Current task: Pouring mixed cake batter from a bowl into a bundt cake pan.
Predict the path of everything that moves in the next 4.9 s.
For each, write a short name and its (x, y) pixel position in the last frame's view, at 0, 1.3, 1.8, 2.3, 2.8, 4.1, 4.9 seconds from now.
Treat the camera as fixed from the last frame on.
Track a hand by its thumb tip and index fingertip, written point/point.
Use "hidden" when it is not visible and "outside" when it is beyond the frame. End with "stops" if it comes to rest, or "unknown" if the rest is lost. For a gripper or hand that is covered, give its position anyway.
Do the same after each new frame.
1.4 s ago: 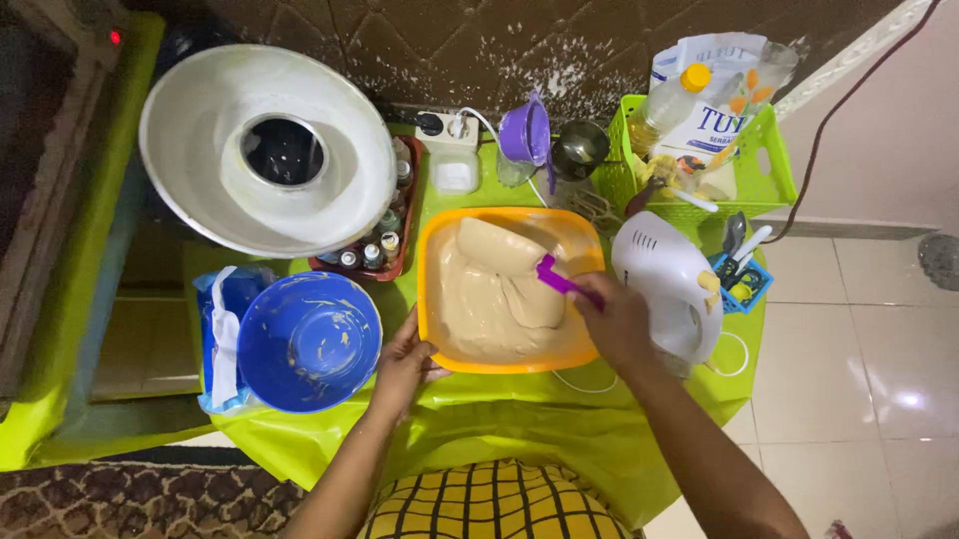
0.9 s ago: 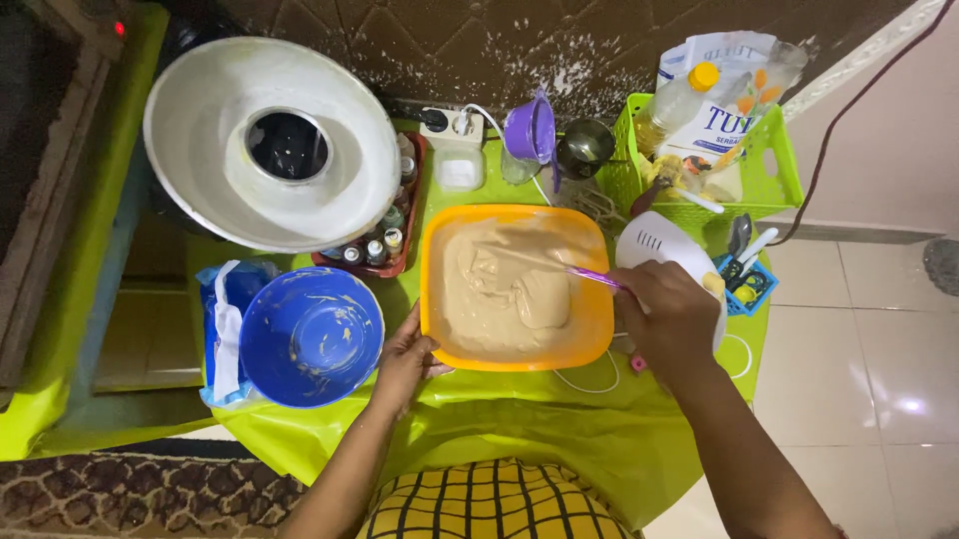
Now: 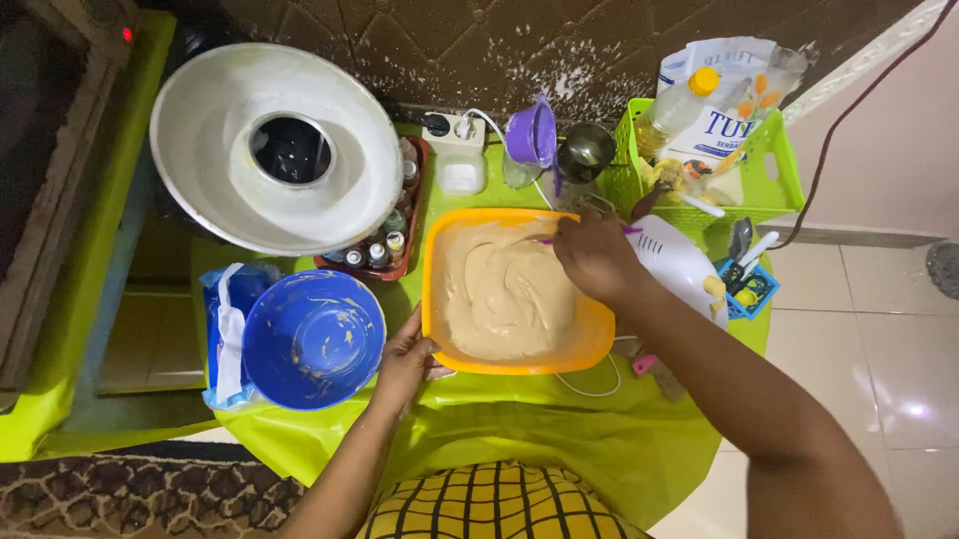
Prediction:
purple-handled spatula: (554, 240) (513, 297) (510, 257) (516, 235) (573, 282) (550, 277) (563, 315)
right hand: (562, 246)/(570, 255) (518, 304)/(519, 306) (496, 269)/(505, 282) (520, 239)/(529, 238) (592, 294)/(601, 304) (584, 287)/(580, 279) (588, 330)/(589, 314)

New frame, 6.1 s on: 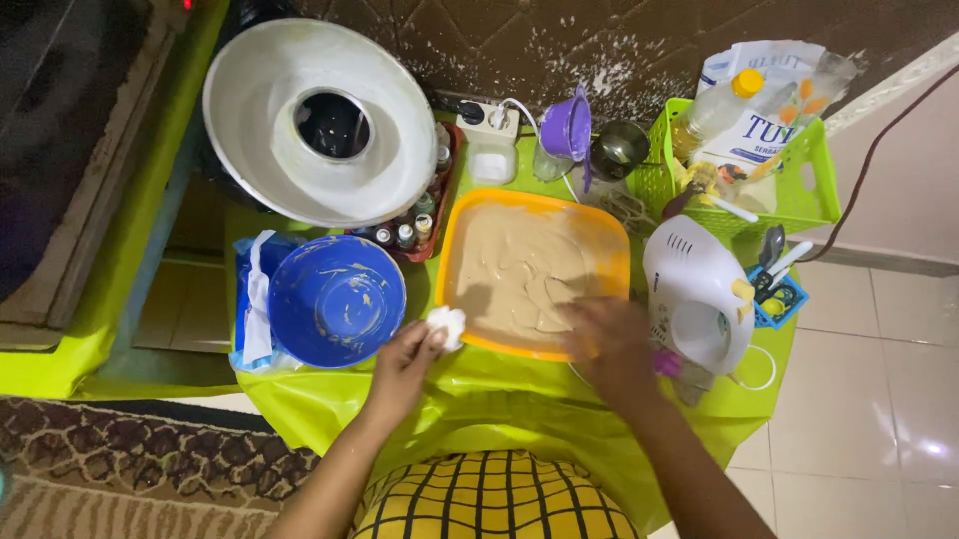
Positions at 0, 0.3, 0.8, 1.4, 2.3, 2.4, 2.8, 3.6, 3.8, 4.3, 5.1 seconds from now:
purple-handled spatula: (590, 327) (590, 332) (590, 332) (590, 332) (590, 332) (590, 332) (590, 332) (590, 332) (590, 332) (590, 332) (588, 303)
crumpled white tissue: (445, 326) (496, 323) (473, 359) (504, 328) (474, 338) (460, 364) (473, 347) (438, 371) (431, 370) (465, 355) (413, 325)
left hand: (443, 335)/(446, 354) (495, 347)/(484, 292) (480, 338)/(405, 262) (482, 334)/(491, 313) (492, 353)/(516, 316) (506, 336)/(513, 310) (477, 331)/(484, 288) (434, 365)/(438, 360) (424, 368)/(418, 367) (448, 361)/(444, 363) (400, 341)/(400, 333)
right hand: (571, 332)/(562, 311) (504, 338)/(501, 313) (491, 377)/(471, 351) (523, 324)/(501, 304) (487, 339)/(464, 333) (479, 371)/(453, 364) (486, 343)/(466, 338) (567, 369)/(576, 347) (563, 379)/(555, 358) (480, 367)/(480, 362) (628, 339)/(625, 314)

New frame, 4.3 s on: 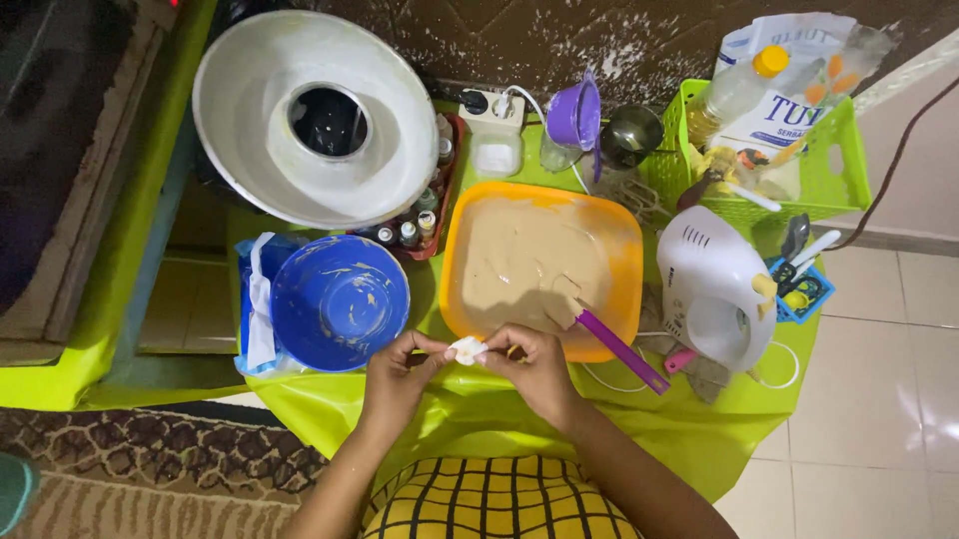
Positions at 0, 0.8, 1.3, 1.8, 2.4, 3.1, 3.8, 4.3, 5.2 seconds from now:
purple-handled spatula: (586, 319) (591, 296) (579, 239) (539, 289) (581, 229) (560, 316) (616, 253) (589, 239) (501, 249)
crumpled white tissue: (468, 350) (414, 321) hidden hidden hidden hidden hidden hidden hidden
left hand: (449, 357)/(446, 358) (401, 337)/(401, 329) (435, 333)/(431, 300) (440, 313)/(434, 284) stops
right hand: (483, 362)/(483, 357) (637, 331)/(633, 305) (603, 247)/(602, 234) (559, 273)/(555, 278) (599, 234)/(606, 243) (580, 321)/(593, 320) (649, 273)/(664, 266) (606, 228)/(616, 240) (514, 174)/(518, 189)

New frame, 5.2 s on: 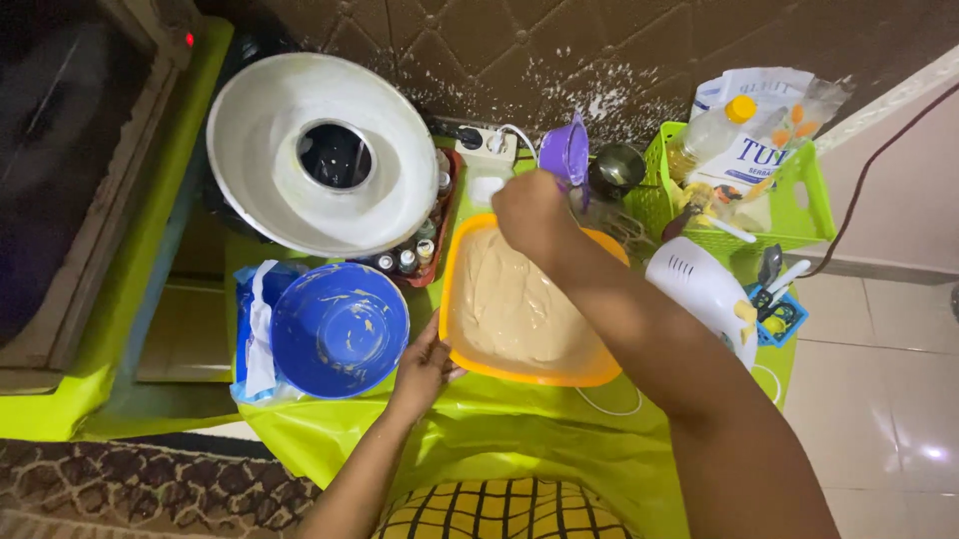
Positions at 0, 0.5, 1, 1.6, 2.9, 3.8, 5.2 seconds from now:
purple-handled spatula: (509, 275) (465, 280) (502, 181) (514, 196) (624, 283) (612, 358) (558, 336)
right hand: (515, 203)/(519, 218) (460, 302)/(473, 308) (477, 196)/(486, 201) (495, 223)/(503, 225) (636, 276)/(645, 278) (634, 360)/(643, 369) (576, 335)/(586, 331)

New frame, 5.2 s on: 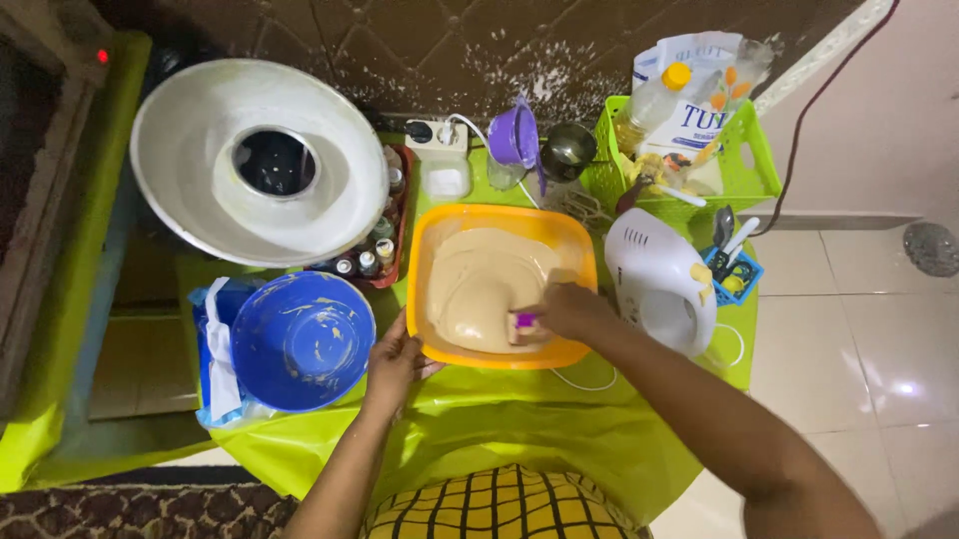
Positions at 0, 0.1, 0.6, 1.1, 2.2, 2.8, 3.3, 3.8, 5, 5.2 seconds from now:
purple-handled spatula: (526, 320) (516, 307) (527, 269) (566, 268) (504, 288) (484, 261) (494, 216) (576, 250) (548, 245) (581, 303)
left hand: (417, 339)/(406, 310) (418, 339)/(407, 309) (417, 340)/(407, 312) (415, 340)/(405, 311) (416, 340)/(404, 311) (417, 340)/(406, 311) (419, 343)/(407, 312) (418, 342)/(408, 314) (411, 359)/(397, 330) (414, 354)/(399, 325)
right hand: (543, 317)/(554, 312) (530, 308)/(541, 306) (558, 291)/(565, 289) (611, 284)/(622, 279) (506, 269)/(519, 275) (471, 284)/(489, 287) (490, 215)/(497, 222) (590, 265)/(597, 272) (560, 254)/(568, 261) (594, 295)/(596, 298)

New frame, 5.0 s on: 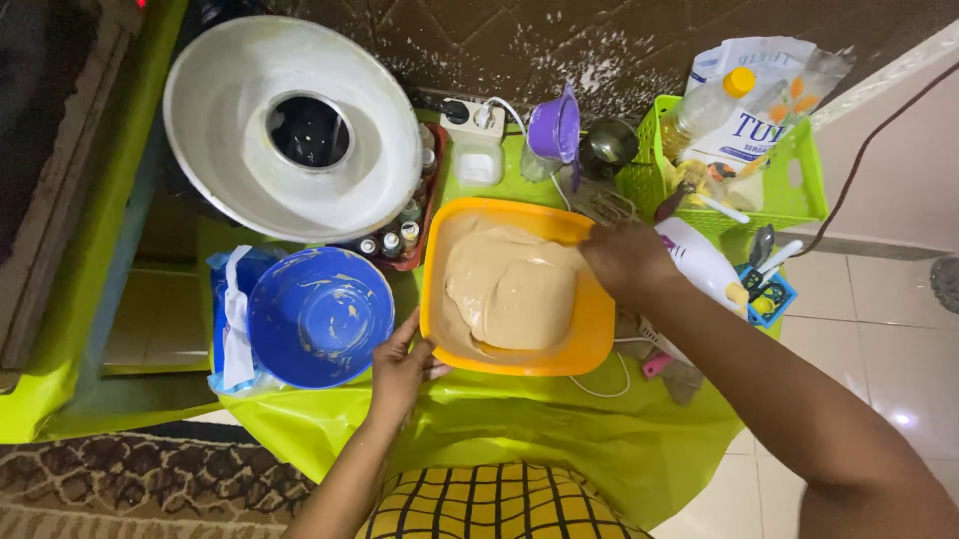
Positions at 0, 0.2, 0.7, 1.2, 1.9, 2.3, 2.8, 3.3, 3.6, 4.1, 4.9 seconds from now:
purple-handled spatula: (581, 243) (607, 305) (536, 291) (610, 260) (601, 266) (564, 261) (522, 304) (516, 247) (540, 223) (604, 302) (546, 247)
right hand: (594, 254)/(600, 262) (621, 298)/(623, 301) (554, 307)/(552, 301) (657, 280)/(650, 265) (632, 280)/(636, 274) (599, 264)/(598, 258) (552, 293)/(548, 300) (504, 258)/(515, 263) (517, 242)/(529, 242) (620, 303)/(632, 308) (568, 258)/(575, 259)

